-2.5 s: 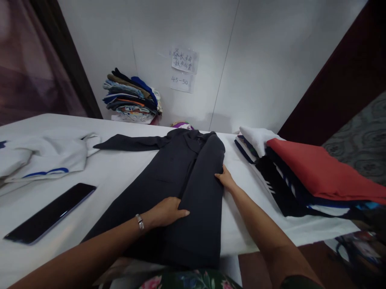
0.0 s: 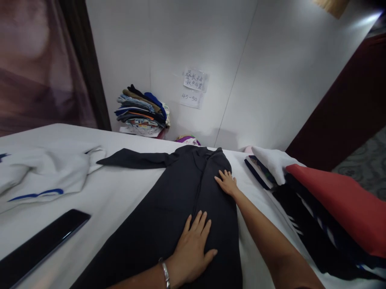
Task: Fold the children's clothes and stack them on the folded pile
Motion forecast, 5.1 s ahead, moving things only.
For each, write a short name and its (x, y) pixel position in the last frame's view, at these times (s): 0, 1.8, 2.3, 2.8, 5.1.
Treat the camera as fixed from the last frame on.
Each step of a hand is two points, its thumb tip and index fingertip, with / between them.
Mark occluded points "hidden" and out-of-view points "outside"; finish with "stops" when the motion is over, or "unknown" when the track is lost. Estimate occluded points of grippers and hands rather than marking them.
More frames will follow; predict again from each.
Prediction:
dark gray child's coat: (184, 201) (183, 202) (175, 207) (179, 223) (206, 220)
right hand: (214, 177)/(218, 171) (204, 205)/(208, 192) (202, 192)/(211, 173) (190, 174)/(193, 160) (233, 229)/(225, 215)

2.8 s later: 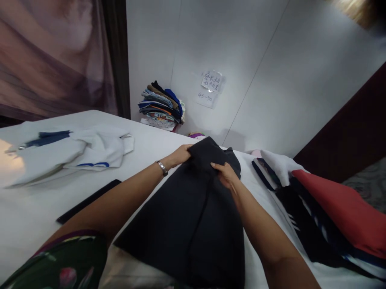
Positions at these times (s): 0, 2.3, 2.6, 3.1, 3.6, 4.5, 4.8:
dark gray child's coat: (199, 201) (218, 204) (218, 203) (216, 202) (216, 194) (217, 196) (216, 198)
right hand: (211, 164)/(212, 154) (242, 212)/(235, 203) (227, 212)/(222, 212) (228, 178)/(229, 176) (226, 159)/(228, 159) (218, 161)/(220, 158) (219, 162)/(221, 160)

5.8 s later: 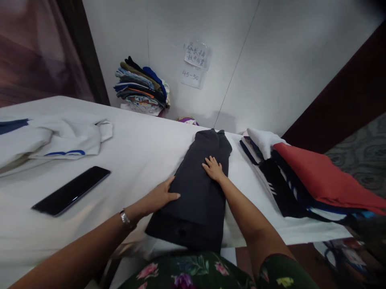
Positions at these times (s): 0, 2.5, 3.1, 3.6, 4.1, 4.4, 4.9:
dark gray child's coat: (199, 185) (183, 183) (180, 185) (182, 183) (184, 186) (184, 185) (182, 187)
left hand: (181, 197)/(182, 182) (145, 167)/(154, 157) (166, 183)/(171, 172) (161, 176)/(166, 169) (153, 181)/(163, 179) stops
right hand: (203, 164)/(205, 159) (256, 175)/(258, 168) (224, 170)/(226, 161) (226, 171)/(226, 162) (227, 171)/(227, 160) (224, 160)/(225, 149) (219, 166)/(221, 160)

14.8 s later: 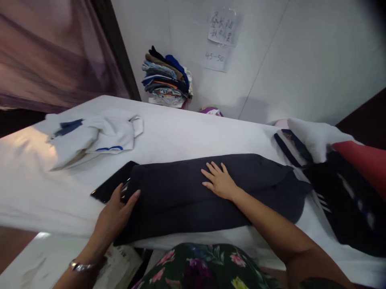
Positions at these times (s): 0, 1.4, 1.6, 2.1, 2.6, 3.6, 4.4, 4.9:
dark gray child's coat: (202, 193) hidden hidden (263, 187) (257, 185) (231, 172) stops

